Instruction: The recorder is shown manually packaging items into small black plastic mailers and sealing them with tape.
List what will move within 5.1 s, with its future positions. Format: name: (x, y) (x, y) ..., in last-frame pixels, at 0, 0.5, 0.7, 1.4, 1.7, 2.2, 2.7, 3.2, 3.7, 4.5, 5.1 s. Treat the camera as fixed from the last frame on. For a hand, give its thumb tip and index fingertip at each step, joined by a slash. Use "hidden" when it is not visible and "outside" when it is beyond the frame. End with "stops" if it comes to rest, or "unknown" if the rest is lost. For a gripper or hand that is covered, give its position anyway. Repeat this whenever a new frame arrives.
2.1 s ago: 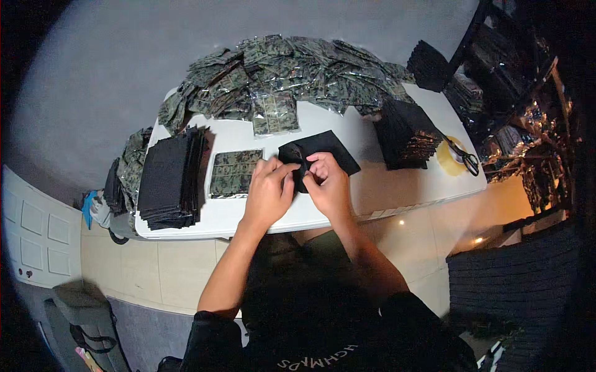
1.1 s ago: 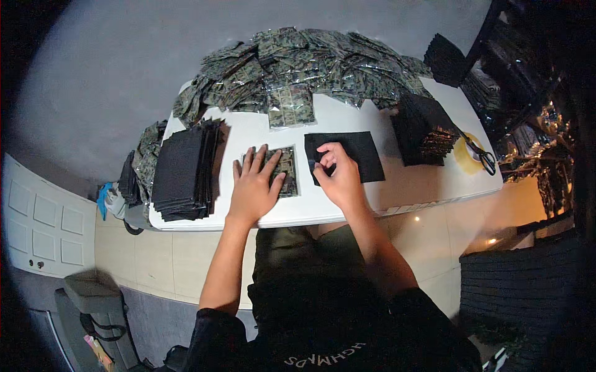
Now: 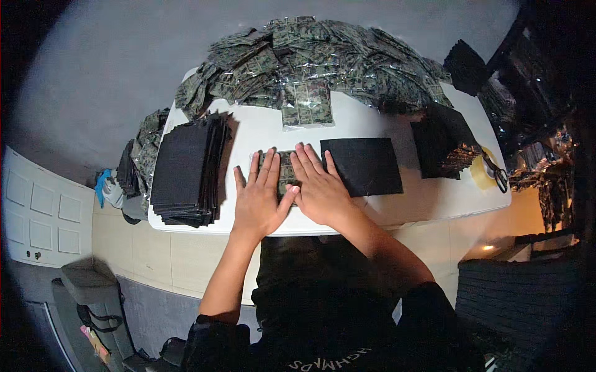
black plastic mailer: (361, 167) (364, 167) (363, 166) (365, 160) (358, 158) (356, 159) (360, 161) (372, 151) (360, 167) stops
left hand: (296, 188)/(273, 155) (274, 184)/(252, 157) (269, 184)/(248, 159) (289, 183)/(286, 173) (324, 160)/(322, 167) (323, 155)/(324, 163) (329, 165)/(331, 165) (315, 160)/(317, 149) (293, 184)/(293, 155) (308, 184)/(301, 146) (287, 164)/(285, 148)
right hand: (291, 186)/(297, 154) (324, 183)/(335, 160) (326, 183)/(336, 165) (347, 167)/(349, 164) (346, 167)/(347, 164) (345, 169)/(347, 166) (338, 173)/(344, 171) (362, 154)/(368, 158) (333, 165)/(339, 168) stops

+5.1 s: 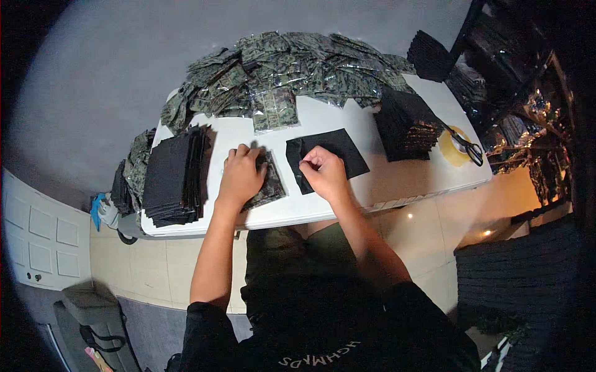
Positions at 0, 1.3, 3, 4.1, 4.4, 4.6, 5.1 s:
black plastic mailer: (328, 158) (327, 156) (322, 151) (320, 150) (320, 154) (320, 156) (313, 168)
camouflage item in clear wrap: (256, 179) (279, 184) (287, 179) (283, 177) (281, 180) (281, 182) (270, 176)
left hand: (261, 165)/(258, 151) (278, 160)/(282, 154) (277, 152)/(270, 151) (289, 187)/(267, 154) (290, 195)/(275, 159) (288, 189)/(272, 155) (263, 198)/(255, 193)
right hand: (300, 163)/(305, 161) (299, 163)/(302, 163) (291, 166)/(298, 165) (305, 178)/(310, 175) (298, 185)/(304, 181) (290, 185)/(297, 181) (286, 161)/(273, 142)

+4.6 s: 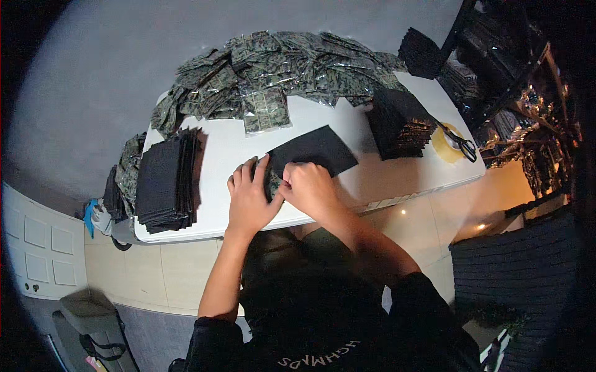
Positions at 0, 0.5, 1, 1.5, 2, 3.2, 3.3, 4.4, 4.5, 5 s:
black plastic mailer: (313, 156) (306, 168) (303, 164) (299, 157) (283, 159) (286, 152) (287, 152) (295, 152) (295, 150) (269, 136)
camouflage item in clear wrap: (275, 183) (266, 177) (259, 159) (274, 117) (283, 114) hidden hidden hidden hidden hidden
left hand: (281, 190)/(264, 156) (256, 200)/(249, 195) (240, 185)/(234, 175) (260, 160)/(259, 147) (253, 137)/(253, 130) (252, 154)/(252, 144) (255, 153)/(253, 143) (265, 129)/(259, 149) (264, 125)/(262, 145) (216, 114)/(226, 136)
right hand: (283, 186)/(290, 182) (279, 162)/(265, 142) (276, 150)/(270, 136) (296, 121)/(304, 99) (317, 134)/(314, 123) (318, 141)/(321, 134) (319, 141)/(323, 132) (326, 124)/(324, 117) (328, 137)/(331, 126) (332, 147)/(333, 158)

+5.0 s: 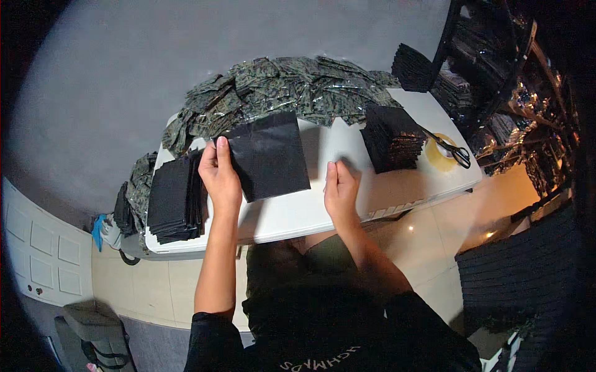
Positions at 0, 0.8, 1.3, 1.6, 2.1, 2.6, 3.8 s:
black plastic mailer: (266, 156) (279, 167) (290, 156) (307, 152) (305, 160) (287, 165) (286, 188)
left hand: (219, 137)/(229, 156) (247, 160)/(244, 155) (252, 157)/(251, 147) (237, 172)/(245, 183) (264, 178)/(263, 178) (252, 158)/(253, 156) (306, 216)/(291, 188)
right hand: (325, 164)/(328, 174) (304, 145)/(309, 145) (326, 121)/(325, 122) (342, 116)/(341, 119) (337, 123)/(335, 122) (310, 137)/(311, 138) (295, 208)/(296, 180)

